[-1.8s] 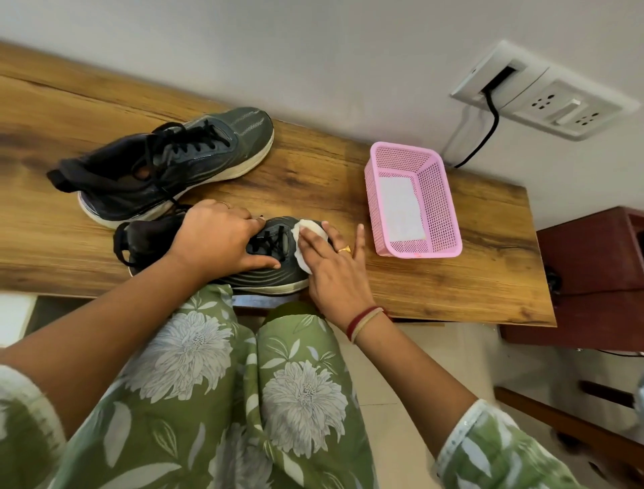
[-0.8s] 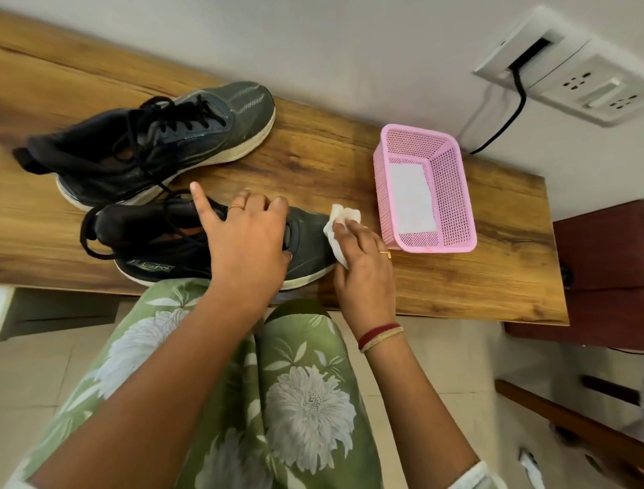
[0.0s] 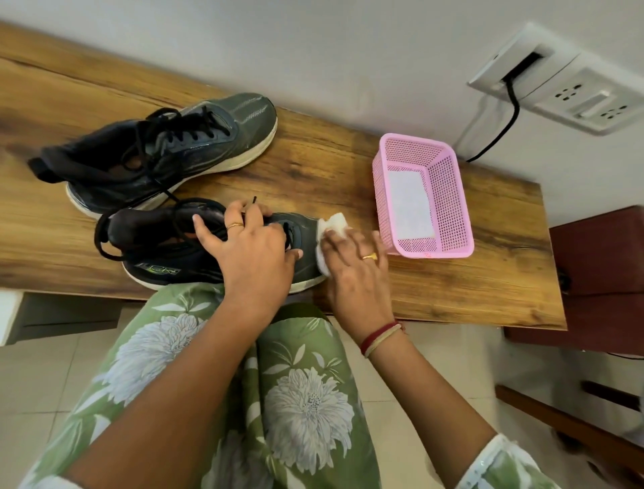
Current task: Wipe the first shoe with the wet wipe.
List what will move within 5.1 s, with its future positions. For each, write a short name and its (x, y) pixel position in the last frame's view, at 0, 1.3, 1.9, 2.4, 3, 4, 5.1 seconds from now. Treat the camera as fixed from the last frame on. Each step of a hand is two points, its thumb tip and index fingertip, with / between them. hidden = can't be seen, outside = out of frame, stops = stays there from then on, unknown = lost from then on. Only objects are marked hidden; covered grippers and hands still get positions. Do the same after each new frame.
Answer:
dark grey sneaker: (219, 249) (227, 248) (228, 248) (228, 248) (233, 248) stops
white wet wipe: (330, 238) (339, 233) (328, 239) (333, 235) (415, 230) (317, 228) (342, 233)
left hand: (297, 247)/(276, 242) (293, 230)/(282, 231) (295, 231)/(283, 231) (295, 232)/(284, 230) (297, 234)/(286, 232) (299, 238)/(284, 229) (300, 240)/(287, 232)
right hand: (331, 272)/(322, 241) (339, 258)/(332, 224) (327, 271)/(316, 238) (332, 270)/(323, 235) (412, 227)/(412, 207) (321, 252)/(304, 223) (341, 258)/(335, 222)

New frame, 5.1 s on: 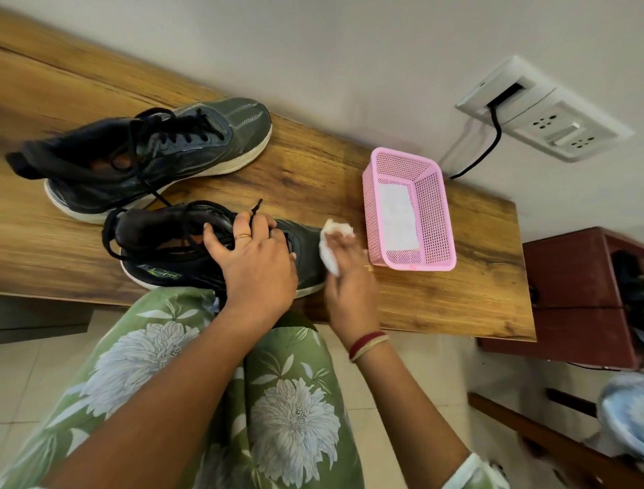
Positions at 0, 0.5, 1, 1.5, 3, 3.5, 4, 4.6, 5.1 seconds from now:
dark grey sneaker: (223, 253) (229, 253) (230, 255) (229, 254) (247, 260) (236, 271) (242, 273) (245, 284) (228, 270)
white wet wipe: (333, 243) (332, 249) (358, 237) (340, 247) (337, 270) (374, 261) (334, 308) (382, 250) (315, 231)
pink plastic basket: (409, 210) (409, 210) (420, 207) stops
left hand: (292, 248)/(278, 240) (295, 250)/(284, 239) (296, 250)/(284, 240) (296, 249)/(282, 239) (250, 259)/(261, 209) (240, 270)/(243, 223) (245, 267)/(234, 239) (236, 246)/(222, 255) (237, 258)/(213, 248)
right hand: (332, 268)/(327, 231) (329, 279)/(327, 240) (361, 242)/(364, 214) (341, 274)/(337, 238) (345, 300)/(340, 253) (376, 278)/(373, 249) (339, 324)/(324, 299) (394, 244)/(392, 232) (317, 260)/(304, 223)

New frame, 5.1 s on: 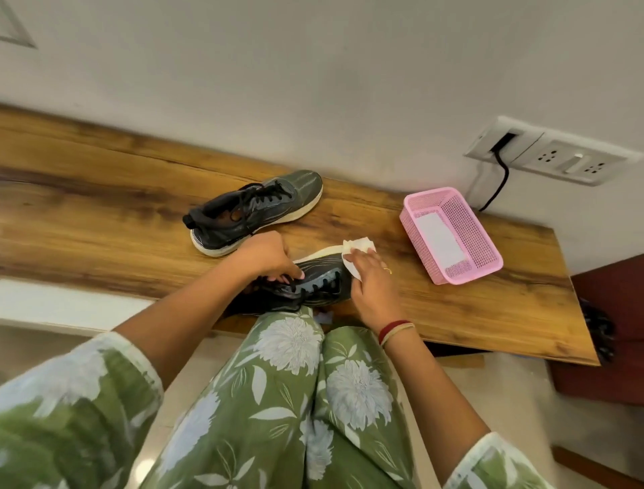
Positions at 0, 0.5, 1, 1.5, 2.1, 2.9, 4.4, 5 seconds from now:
white wet wipe: (356, 254) (338, 269) (351, 262) (351, 266) (349, 264) (361, 266) (318, 287) (297, 300)
left hand: (303, 273)/(286, 269) (307, 275)/(292, 259) (307, 265)/(294, 253) (302, 258)/(300, 254) (306, 265)/(296, 256) (306, 263)/(295, 254) (304, 261)/(294, 255) (302, 261)/(291, 258)
right hand: (359, 275)/(348, 250) (337, 287)/(331, 258) (354, 284)/(353, 249) (354, 284)/(354, 250) (348, 277)/(351, 245) (356, 287)/(361, 250) (322, 312)/(314, 282) (301, 321)/(292, 291)

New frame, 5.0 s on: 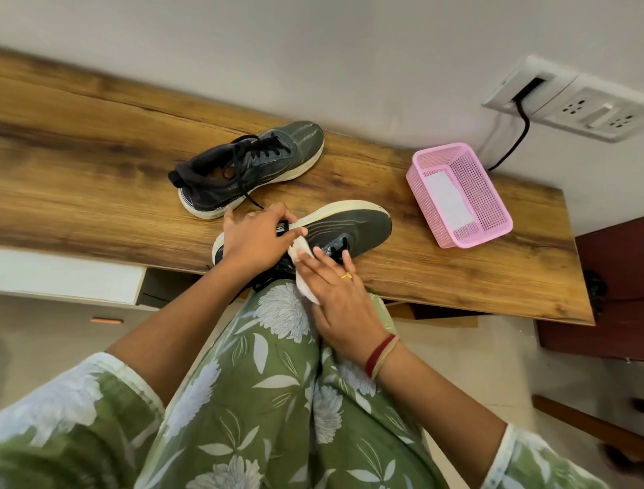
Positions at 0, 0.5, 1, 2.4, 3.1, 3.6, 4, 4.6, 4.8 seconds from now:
white wet wipe: (301, 265) (313, 251) (302, 253) (320, 248) (310, 252) (297, 260) (309, 273) (311, 233) (338, 220)
left hand: (304, 222)/(292, 220) (303, 222)/(293, 219) (290, 213)/(292, 216) (289, 214)/(290, 217) (288, 215)/(290, 216) (287, 215)/(287, 218) (288, 214)/(288, 217) (281, 230)/(285, 214) (280, 232)/(284, 213)
right hand: (306, 287)/(295, 256) (321, 266)/(309, 235) (313, 266)/(297, 236) (320, 267)/(317, 242) (326, 272)/(309, 241) (303, 271)/(291, 245) (316, 257)/(299, 251) (313, 247)/(310, 214) (353, 229)/(361, 194)

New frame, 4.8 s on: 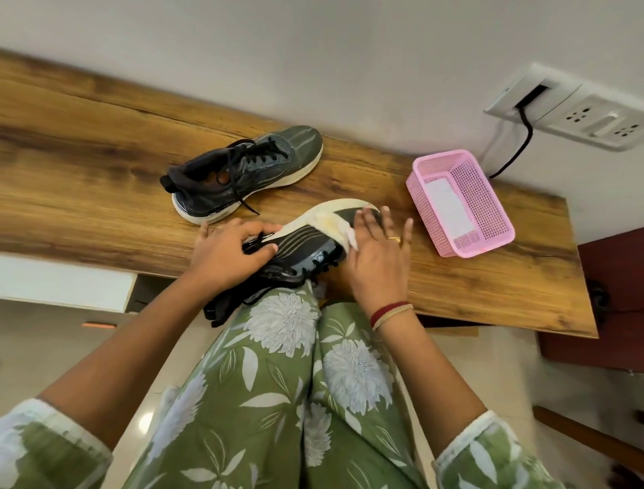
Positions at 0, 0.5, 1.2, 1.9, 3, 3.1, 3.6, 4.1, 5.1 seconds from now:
dark grey sneaker: (292, 256) (294, 254) (294, 254) (293, 253) (295, 253) (294, 252) (301, 254) (323, 246) (318, 254)
white wet wipe: (335, 228) (431, 203) (343, 211) (320, 238) (367, 208) (338, 213) (343, 222) (343, 220) (268, 255)
left hand: (275, 240)/(279, 220) (275, 242)/(280, 221) (276, 243)/(279, 221) (276, 244)/(280, 222) (274, 242)/(276, 224) (274, 241)/(277, 221) (283, 245)/(284, 223) (306, 233)/(309, 214) (256, 257)/(268, 217)
right hand: (351, 238)/(359, 201) (438, 197)/(437, 186) (339, 233)/(343, 198) (324, 250)/(316, 217) (355, 231)/(365, 199) (335, 237)/(338, 201) (349, 212)/(334, 207) (344, 238)/(338, 216) (276, 286)/(262, 249)

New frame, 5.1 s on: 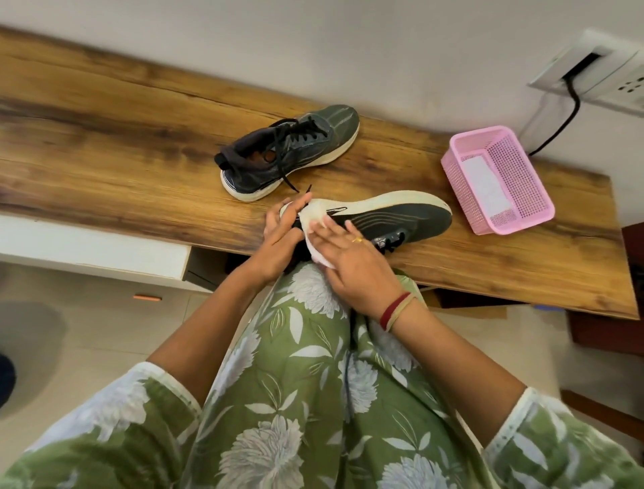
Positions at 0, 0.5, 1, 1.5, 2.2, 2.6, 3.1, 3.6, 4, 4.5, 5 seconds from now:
white wet wipe: (314, 228) (305, 224) (320, 219) (320, 220) (351, 217) (326, 224) (324, 216) (338, 215) (314, 230) (329, 228) (352, 203)
left hand: (302, 231)/(313, 193) (295, 228)/(308, 196) (294, 231)/(307, 194) (294, 229)/(308, 192) (296, 225)/(307, 189) (296, 227)/(309, 192) (309, 220)/(308, 192) (308, 217)/(307, 187) (307, 216)/(308, 188) (310, 219)/(309, 188) (307, 214)/(307, 185)
right hand: (322, 257)/(308, 222) (306, 249)/(303, 217) (320, 244)/(317, 218) (320, 249)/(318, 223) (348, 241)/(342, 211) (326, 255)/(320, 228) (324, 250)/(319, 220) (339, 246)/(336, 211) (316, 264)/(314, 236) (327, 257)/(325, 226) (348, 228)/(351, 207)

